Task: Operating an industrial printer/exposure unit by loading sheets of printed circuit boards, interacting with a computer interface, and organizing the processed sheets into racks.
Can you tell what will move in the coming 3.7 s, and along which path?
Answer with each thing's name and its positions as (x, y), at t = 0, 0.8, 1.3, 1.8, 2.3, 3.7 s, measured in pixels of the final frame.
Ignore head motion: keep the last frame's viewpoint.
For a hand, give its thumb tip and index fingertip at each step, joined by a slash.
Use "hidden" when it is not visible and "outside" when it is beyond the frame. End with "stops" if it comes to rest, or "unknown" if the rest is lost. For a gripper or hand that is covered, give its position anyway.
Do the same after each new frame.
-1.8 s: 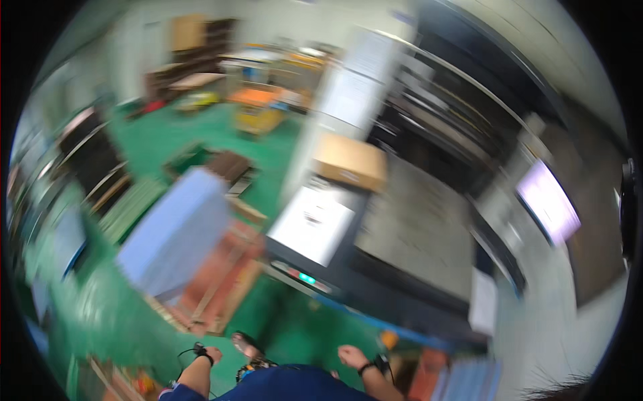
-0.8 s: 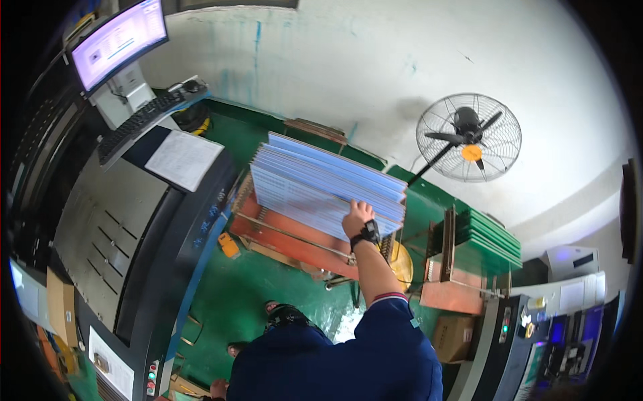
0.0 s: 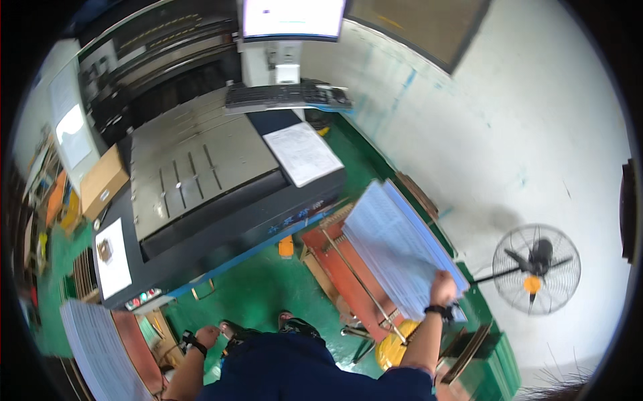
light blue circuit board panel: (394, 251) (248, 171) (190, 151) (162, 126) (160, 117) (160, 155)
left hand: (217, 330)/(217, 334) (192, 256)/(203, 256) (152, 217)/(160, 213) (119, 172)/(121, 163) (111, 150)/(118, 151) (170, 220)/(168, 213)
right hand: (437, 273)/(439, 274) (330, 225)/(322, 222) (256, 186)/(251, 178) (226, 108)/(224, 103) (230, 73)/(222, 85) (218, 174)/(219, 173)

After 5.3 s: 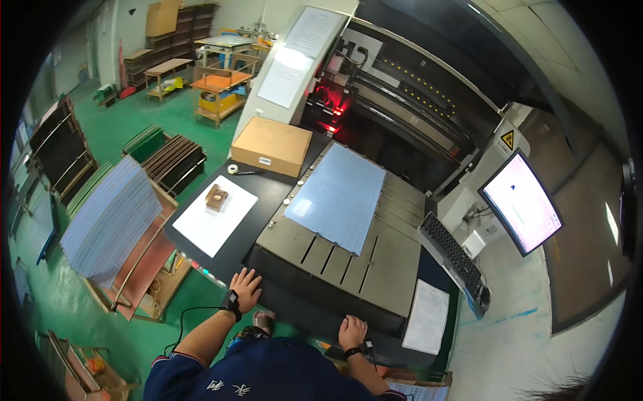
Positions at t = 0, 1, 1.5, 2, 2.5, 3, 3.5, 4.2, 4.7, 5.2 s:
left hand: (258, 291)/(258, 278) outside outside outside unknown
right hand: (344, 321)/(347, 316) (296, 315)/(302, 312) outside outside unknown

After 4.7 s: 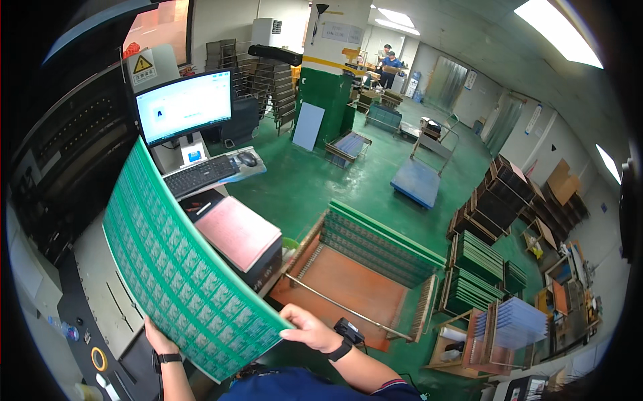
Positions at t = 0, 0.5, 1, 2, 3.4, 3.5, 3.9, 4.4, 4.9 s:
green circuit board panel with white printing: (176, 271) (360, 233) (389, 290) (376, 244) (391, 248) (387, 249) (382, 252) (387, 249) (371, 265)
left hand: (146, 315)/(153, 306) (252, 281)/(255, 280) (299, 223)/(310, 216) (305, 195)/(308, 199) (299, 198)/(303, 205) (299, 199)/(304, 206) (308, 192)/(312, 200) (312, 181)/(313, 188) (311, 209)/(299, 206)
right hand: (281, 334)/(279, 325) (430, 322)/(418, 308) (463, 374)/(461, 367) (447, 287)/(448, 295) (456, 264)/(464, 262) (453, 268)/(461, 266) (453, 279)/(451, 280) (462, 274)/(454, 273) (439, 284)/(434, 286)

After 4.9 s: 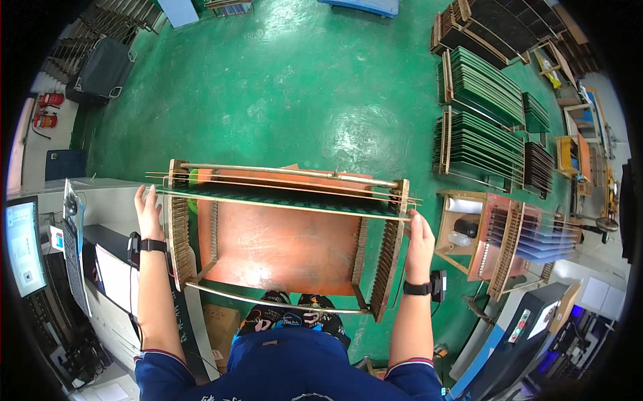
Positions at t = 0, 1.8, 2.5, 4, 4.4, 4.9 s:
green circuit board panel with white printing: (284, 199) (237, 193) stops
left hand: (150, 189)/(144, 185) (253, 314)/(252, 313) (305, 383)/(309, 382) outside outside outside
right hand: (416, 218)/(410, 211) (416, 198)/(408, 193) (241, 357)/(239, 354) (264, 345)/(267, 343) (290, 342)/(293, 340) (258, 349)/(262, 347)

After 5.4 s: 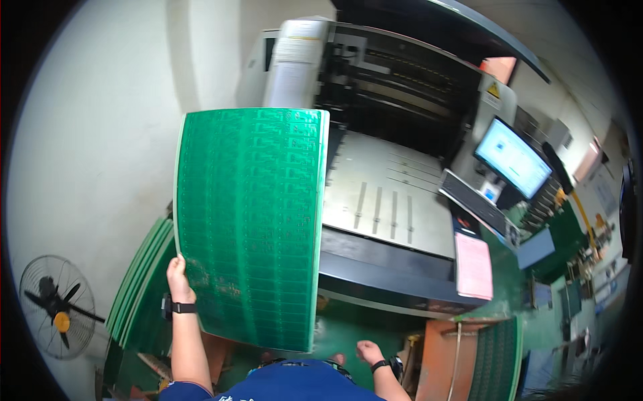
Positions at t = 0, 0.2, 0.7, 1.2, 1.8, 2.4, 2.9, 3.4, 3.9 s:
plain green circuit board panel: (251, 226) (319, 224) (357, 267) (431, 239) (384, 201) (360, 181) (359, 177) (365, 150) (365, 150)
left hand: (175, 257)/(180, 263) (238, 233)/(236, 242) (410, 279)/(403, 271) (355, 246)/(349, 245) (301, 255)/(299, 256) (304, 257)/(303, 258) (303, 256)/(302, 257) (284, 239)/(276, 228) (279, 239)/(269, 224)
right hand: (357, 343)/(355, 344) (399, 323)/(401, 317) (426, 338)/(432, 336) (452, 324)/(447, 327) (431, 243)/(424, 242) (388, 231)/(394, 222) (390, 227)/(394, 218) (410, 265)/(411, 255) (426, 283)/(426, 279)

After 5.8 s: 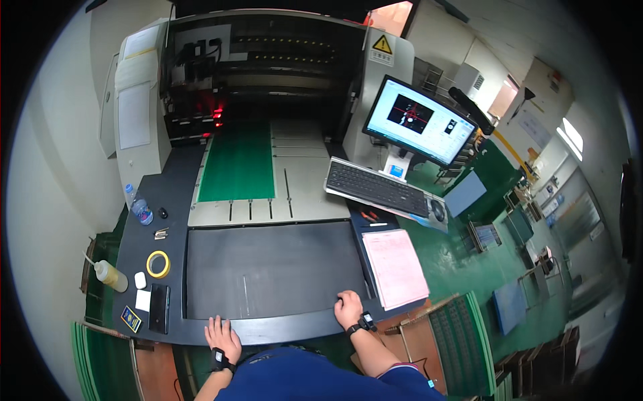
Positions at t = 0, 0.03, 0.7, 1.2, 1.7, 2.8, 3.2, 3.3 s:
left hand: (229, 332)/(223, 321) (232, 332)/(226, 321) outside outside outside unknown
right hand: (341, 301)/(340, 296) (341, 300)/(340, 296) (333, 307)/(332, 296) (324, 302)/(324, 294) outside unknown

